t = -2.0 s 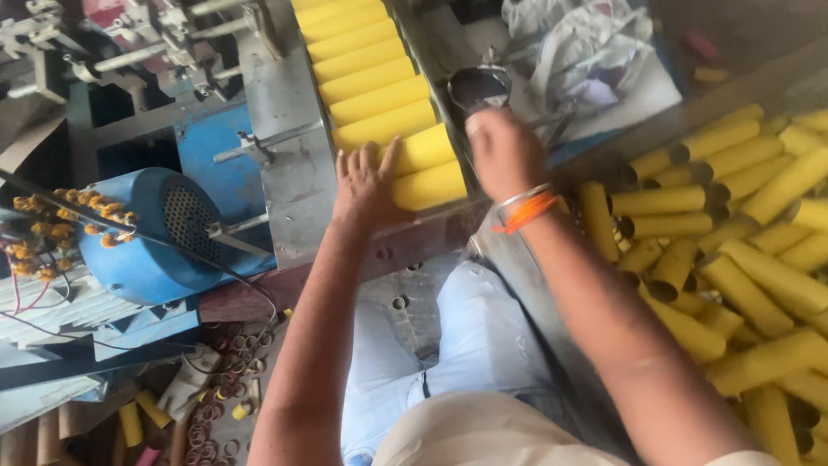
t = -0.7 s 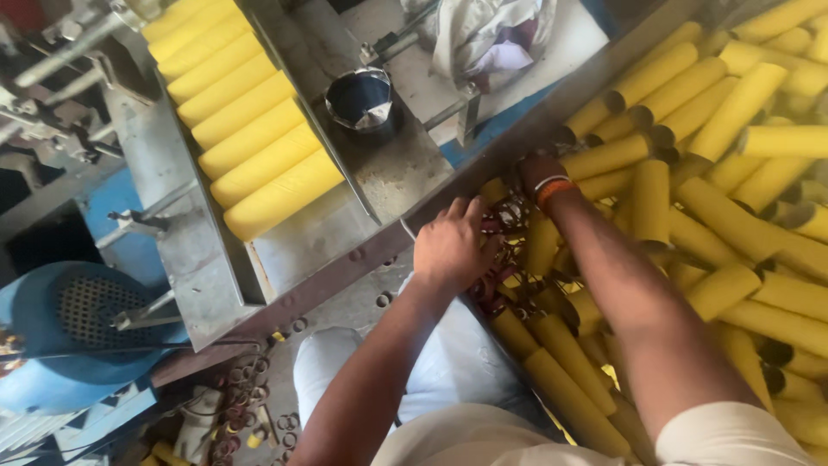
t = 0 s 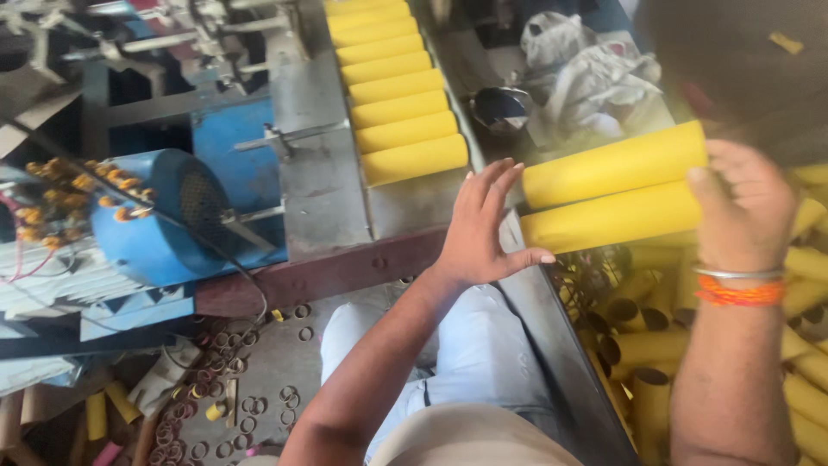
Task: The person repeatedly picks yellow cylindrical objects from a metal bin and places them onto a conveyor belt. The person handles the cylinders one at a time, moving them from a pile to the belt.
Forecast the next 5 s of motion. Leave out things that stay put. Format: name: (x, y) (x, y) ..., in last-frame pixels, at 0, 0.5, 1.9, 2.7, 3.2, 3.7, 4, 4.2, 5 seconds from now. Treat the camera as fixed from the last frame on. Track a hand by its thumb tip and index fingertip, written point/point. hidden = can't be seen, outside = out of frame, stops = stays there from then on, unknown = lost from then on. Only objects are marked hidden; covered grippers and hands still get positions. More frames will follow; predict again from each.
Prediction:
pair of yellow tubes: (612, 189) (460, 170) (398, 71) stops
yellow tube: hidden hidden hidden (458, 193) (411, 139) stops
yellow tube: hidden hidden hidden (610, 257) (517, 228) (445, 203) (410, 152) stops
left hand: (554, 261)/(518, 164) (460, 227)/(448, 134) (575, 267)/(572, 236) (441, 212)/(457, 167) (474, 225)/(463, 181) (435, 219)/(448, 175) (552, 251)/(563, 203) (569, 268)/(583, 229) (576, 286)/(568, 270)
right hand: (694, 171)/(702, 146) (491, 150)/(488, 130) (581, 303)/(589, 300) (672, 231)/(675, 218) (541, 212)/(551, 192) (614, 259)/(617, 247) (578, 334)/(575, 306) (555, 362)/(545, 330) (525, 48)/(528, 45)

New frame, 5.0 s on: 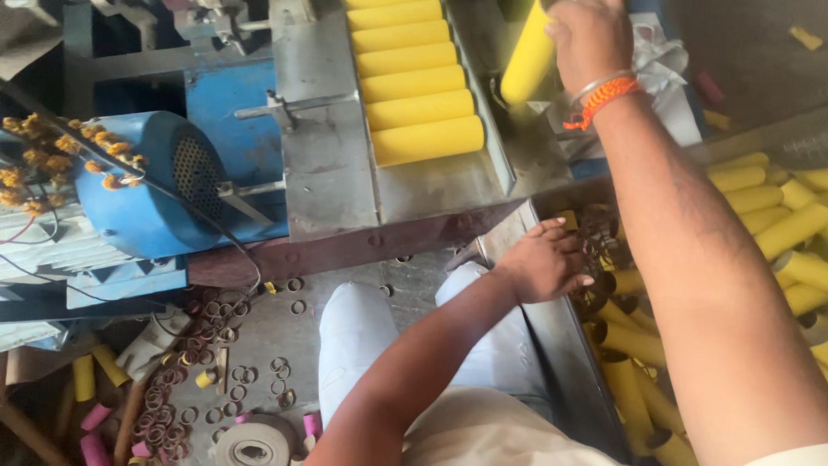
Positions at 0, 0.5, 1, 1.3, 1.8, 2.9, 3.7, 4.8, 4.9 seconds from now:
yellow tube: (530, 54) (553, 43) (431, 141) (401, 51) stops
pair of yellow tubes: hidden hidden hidden hidden (607, 238) (704, 187) (437, 157) (421, 110) (421, 110)
pair of yellow tubes: hidden hidden hidden hidden hidden hidden hidden (618, 373) (639, 300)
left hand: (588, 281)/(580, 264) (589, 279)/(578, 261) (582, 262)/(590, 239) (578, 280)/(576, 260) (566, 265)/(561, 251) (589, 271)/(602, 171) (481, 198)/(487, 126) (596, 288)/(603, 248) (608, 277)/(609, 235)
right hand: (554, 29)/(558, 25) (610, 19)/(614, 8) (483, 127)/(487, 117) (647, 192)/(647, 187) (584, 270)/(608, 241) (762, 216)/(802, 183) (647, 282)/(652, 272) (630, 360)/(633, 338) (676, 325)/(682, 308)

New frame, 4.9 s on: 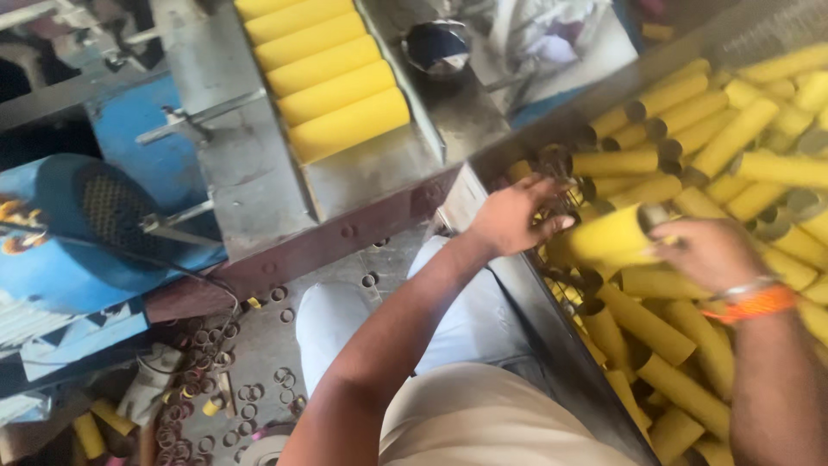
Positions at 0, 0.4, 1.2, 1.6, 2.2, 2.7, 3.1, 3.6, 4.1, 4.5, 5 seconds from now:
pair of yellow tubes: (608, 239) (535, 120) (320, 35) stops
pair of yellow tubes: hidden hidden hidden hidden hidden (602, 174) (469, 157) (387, 147) (359, 111) stops
left hand: (570, 223)/(564, 181) (496, 215)/(451, 135) (469, 197)/(464, 127) (558, 251)/(550, 218) (561, 237)/(554, 199) (494, 251)/(465, 198) (430, 244)/(392, 211) (396, 201)/(354, 113) (408, 169)/(392, 102) (568, 258)/(564, 226) (555, 250)/(531, 239)
right hand: (651, 256)/(654, 238) (608, 109)/(605, 100) (603, 238)/(609, 230) (571, 276)/(568, 257) (590, 241)/(581, 229) (681, 163)/(683, 147) (538, 137)/(543, 114) (431, 127)/(417, 116) (610, 216)/(607, 206) (552, 282)/(546, 273) (535, 307)/(524, 297)

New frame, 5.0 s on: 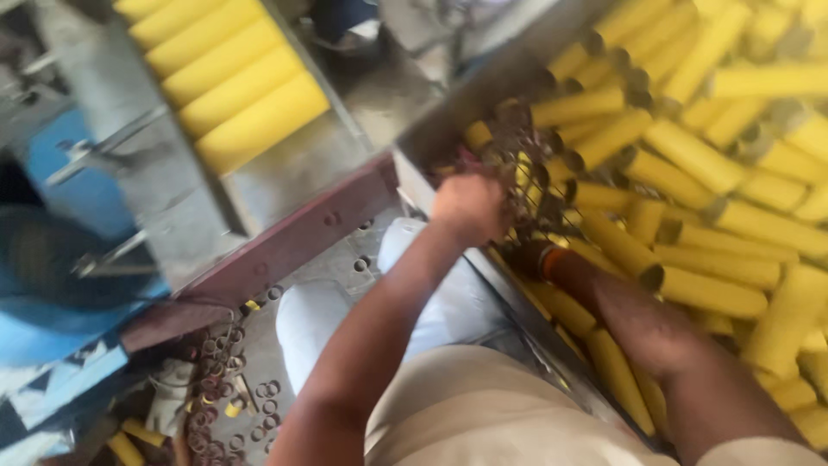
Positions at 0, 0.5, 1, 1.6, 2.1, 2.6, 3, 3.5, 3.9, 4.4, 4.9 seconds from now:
pair of yellow tubes: hidden (560, 155) (436, 122) (323, 145) (267, 129) stops
pair of yellow tubes: hidden hidden hidden hidden hidden hidden (596, 275) (530, 123) (376, 156) (315, 167) (245, 129)
left hand: (510, 215)/(485, 208) (516, 226)/(521, 211) (458, 272)/(446, 248) (338, 195)/(282, 124) (495, 203)/(491, 143) (528, 215)/(521, 184) (516, 219)/(500, 198) (507, 255)/(502, 230) (413, 263)/(396, 240) (339, 203)/(282, 126) (449, 177)/(419, 116)
right hand: (519, 267)/(506, 259) (611, 123)/(604, 102) (494, 80)/(492, 45) (410, 103)/(409, 90) (579, 225)/(578, 216) (550, 270)/(553, 259) (603, 235)/(594, 227) (616, 97)/(613, 88) (445, 120)/(440, 107) (361, 122)/(337, 108) (571, 186)/(567, 166)

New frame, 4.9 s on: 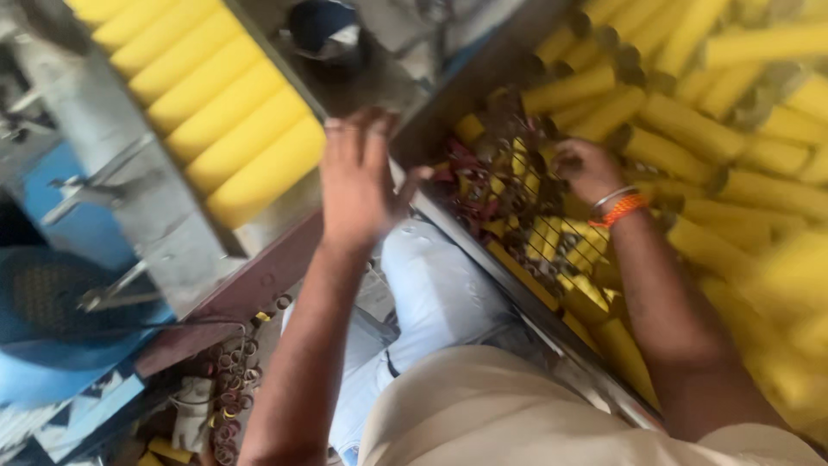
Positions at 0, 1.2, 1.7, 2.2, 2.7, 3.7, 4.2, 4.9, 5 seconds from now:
pair of yellow tubes: hidden (571, 165) (587, 176) (336, 149) (296, 162) (214, 125) stops
pair of yellow tubes: hidden hidden hidden hidden hidden hidden hidden (367, 126) (330, 153)
left hand: (426, 172)/(390, 113) (482, 208)/(465, 179) (485, 201)/(468, 153) (320, 193)/(222, 131) (317, 215)/(258, 147) (500, 215)/(497, 176) (491, 209)/(468, 209) (321, 208)/(230, 159) (331, 206)/(245, 138)
right hand: (557, 169)/(551, 149) (585, 183)/(577, 179) (626, 132)/(608, 123) (393, 105)/(378, 85) (465, 113)/(458, 98) (485, 227)/(479, 223) (499, 254)/(501, 252) (442, 80)/(434, 39) (365, 108)/(354, 79)

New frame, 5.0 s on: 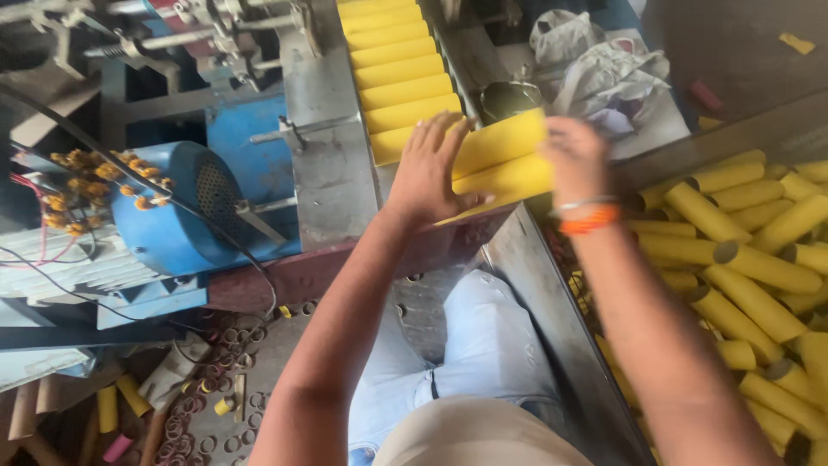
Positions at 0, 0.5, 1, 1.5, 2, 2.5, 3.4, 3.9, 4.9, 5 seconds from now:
pair of yellow tubes: (497, 164) (449, 175) (420, 120) stops
pair of yellow tubes: hidden hidden hidden hidden (677, 224) (534, 190) (452, 177) (422, 151) stops
pair of yellow tubes: hidden hidden hidden hidden hidden hidden hidden hidden (658, 259) (689, 256)
left hand: (489, 198)/(468, 118) (441, 219)/(440, 151) (593, 282)/(598, 239) (593, 272)/(588, 242) (556, 245)/(560, 241) (437, 228)/(426, 222) (439, 217)/(426, 144) (610, 293)/(613, 261) (616, 278)/(616, 233) (602, 274)/(592, 221)
right hand: (540, 146)/(543, 123) (583, 197)/(586, 187) (580, 336)/(586, 327) (579, 342)/(576, 329) (753, 239)/(752, 225) (603, 182)/(601, 169) (614, 234)/(611, 227) (605, 298)/(608, 276) (718, 261)/(713, 249) (761, 264)/(766, 249)

